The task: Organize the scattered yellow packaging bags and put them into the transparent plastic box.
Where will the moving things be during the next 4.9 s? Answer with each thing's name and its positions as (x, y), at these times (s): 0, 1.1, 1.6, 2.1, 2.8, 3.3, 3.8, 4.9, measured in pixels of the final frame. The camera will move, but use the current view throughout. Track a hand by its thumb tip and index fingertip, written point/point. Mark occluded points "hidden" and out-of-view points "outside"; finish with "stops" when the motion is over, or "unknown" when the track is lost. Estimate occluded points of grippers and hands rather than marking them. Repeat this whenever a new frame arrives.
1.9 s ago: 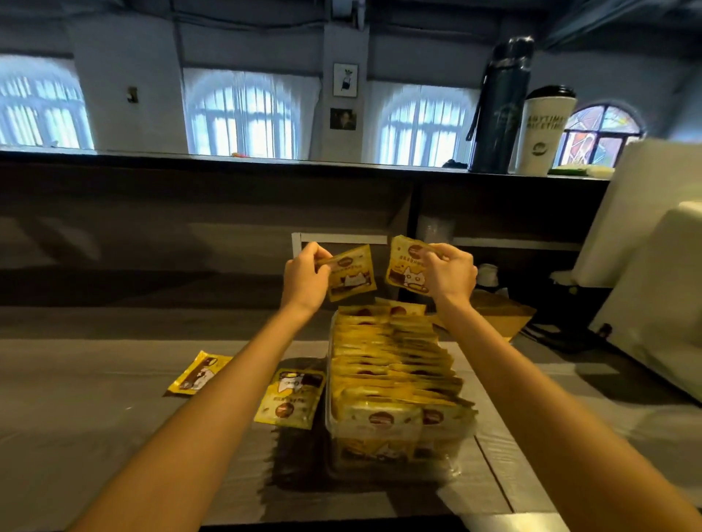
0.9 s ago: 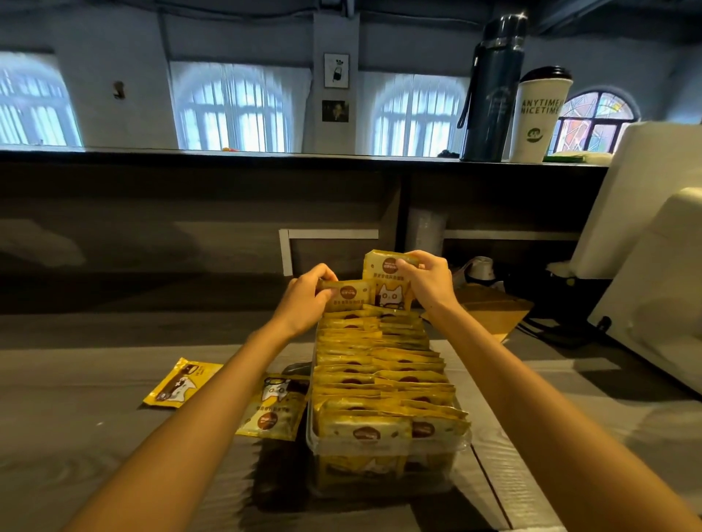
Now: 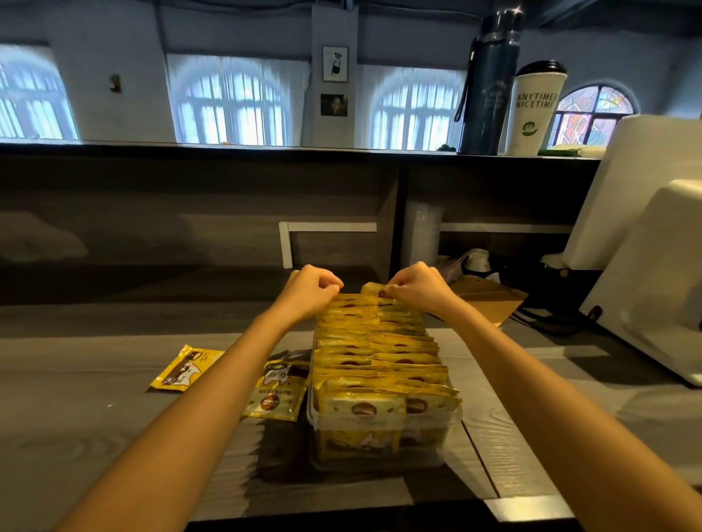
yellow packet with cat print: (189, 369) (169, 398) (164, 404) (179, 298) (283, 210) (357, 253) (355, 256) (353, 296)
yellow packet with cat print: (276, 390) (230, 399) (232, 418) (220, 327) (340, 225) (402, 252) (397, 263) (380, 287)
left hand: (337, 284)/(344, 282) (157, 412)/(170, 417) (177, 413)/(162, 362) (171, 301)/(171, 294) (268, 213)/(272, 210) (340, 248)/(343, 247) (338, 259)/(343, 250) (355, 297)/(358, 303)
right hand: (384, 287)/(387, 289) (232, 406)/(250, 394) (197, 425)/(222, 380) (217, 299)/(230, 292) (350, 213)/(361, 209) (420, 243)/(414, 245) (412, 252)/(406, 253) (393, 277)/(390, 288)

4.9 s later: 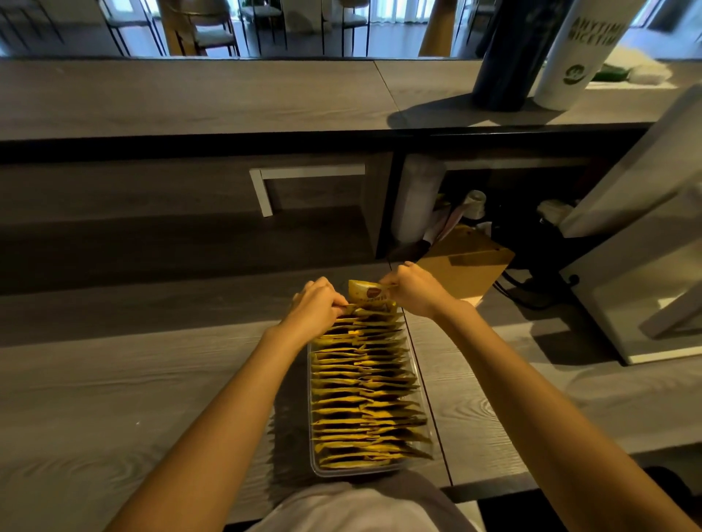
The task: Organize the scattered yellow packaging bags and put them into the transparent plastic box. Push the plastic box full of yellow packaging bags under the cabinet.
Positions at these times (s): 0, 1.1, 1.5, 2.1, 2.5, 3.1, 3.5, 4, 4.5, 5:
yellow packet with cat print: (369, 293) (344, 259) (346, 258) hidden hidden hidden hidden hidden hidden hidden
left hand: (344, 307)/(347, 304) (323, 263)/(323, 272) (314, 259)/(316, 263) (321, 266)/(316, 255) (308, 273)/(302, 258) (345, 366)/(341, 346) (344, 369)/(340, 354) (345, 373)/(344, 358) (330, 344)/(334, 324) (331, 345)/(332, 318)
right hand: (382, 287)/(379, 291) (354, 251)/(347, 256) (361, 257)/(351, 256) (343, 264)/(342, 244) (359, 275)/(363, 250) (369, 367)/(371, 353) (366, 359)/(360, 342) (368, 365)/(357, 349) (371, 331)/(356, 311) (368, 336)/(354, 318)

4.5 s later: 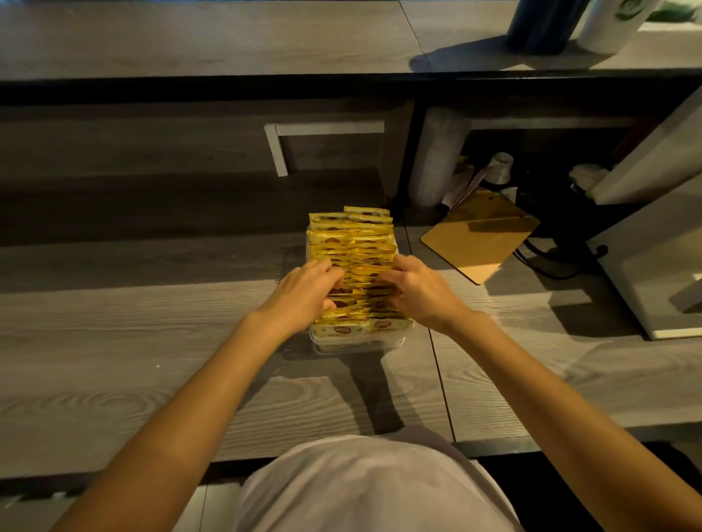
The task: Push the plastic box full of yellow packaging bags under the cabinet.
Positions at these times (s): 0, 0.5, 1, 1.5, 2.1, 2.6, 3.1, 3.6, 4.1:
left hand: (341, 302)/(345, 283) (341, 303)/(343, 278) (345, 305)/(344, 292) (354, 297)/(350, 289) (338, 283)/(339, 263) (334, 279)/(339, 262) (336, 278)/(342, 271) (339, 259)/(339, 249) (336, 265)/(336, 252)
right hand: (382, 291)/(368, 271) (379, 296)/(366, 278) (383, 304)/(368, 288) (375, 296)/(374, 300) (381, 280)/(370, 262) (376, 275)/(367, 267) (380, 266)/(364, 257) (380, 257)/(376, 251) (375, 260)/(371, 246)

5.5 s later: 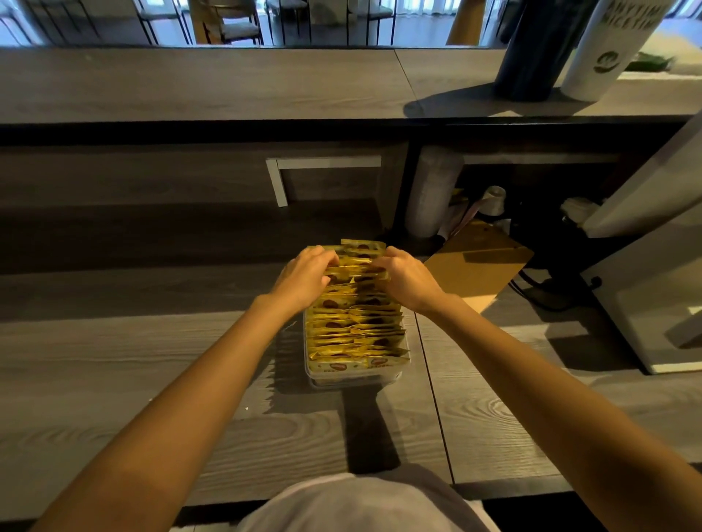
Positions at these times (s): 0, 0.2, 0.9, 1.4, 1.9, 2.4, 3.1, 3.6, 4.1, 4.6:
left hand: (331, 275)/(339, 259) (333, 282)/(337, 267) (335, 277)/(339, 269) (327, 254)/(329, 234) (334, 271)/(337, 267) (333, 261)/(334, 249) (341, 267)/(331, 250) (340, 263)/(328, 233) (344, 326)/(334, 295) (347, 305)/(332, 273)
right hand: (373, 278)/(366, 261) (369, 281)/(364, 267) (368, 278)/(360, 269) (374, 258)/(365, 242) (364, 268)/(361, 248) (366, 254)/(358, 243) (356, 264)/(359, 242) (363, 261)/(364, 238) (373, 322)/(372, 294) (369, 302)/(367, 276)

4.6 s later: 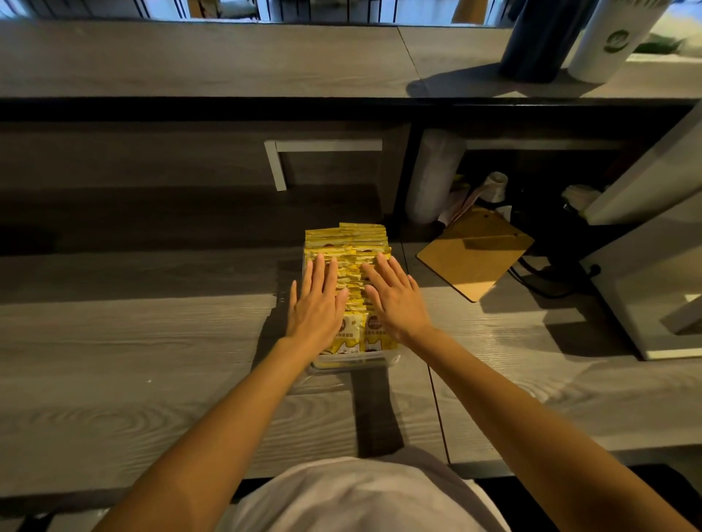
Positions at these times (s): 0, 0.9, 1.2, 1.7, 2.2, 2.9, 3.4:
transparent plastic box of yellow packets: (350, 298) (350, 301) (349, 299) (349, 299) (349, 299) (347, 291) (341, 240)
left hand: (345, 288)/(330, 256) (342, 342)/(311, 290) (325, 331)/(325, 324) (321, 327)/(321, 310) (339, 338)/(342, 298) (332, 350)/(318, 274) (328, 289)/(316, 233)
right hand: (367, 285)/(365, 260) (377, 354)/(399, 302) (387, 324)/(378, 313) (389, 318)/(384, 311) (383, 333)/(374, 310) (373, 343)/(368, 287) (360, 283)/(357, 237)

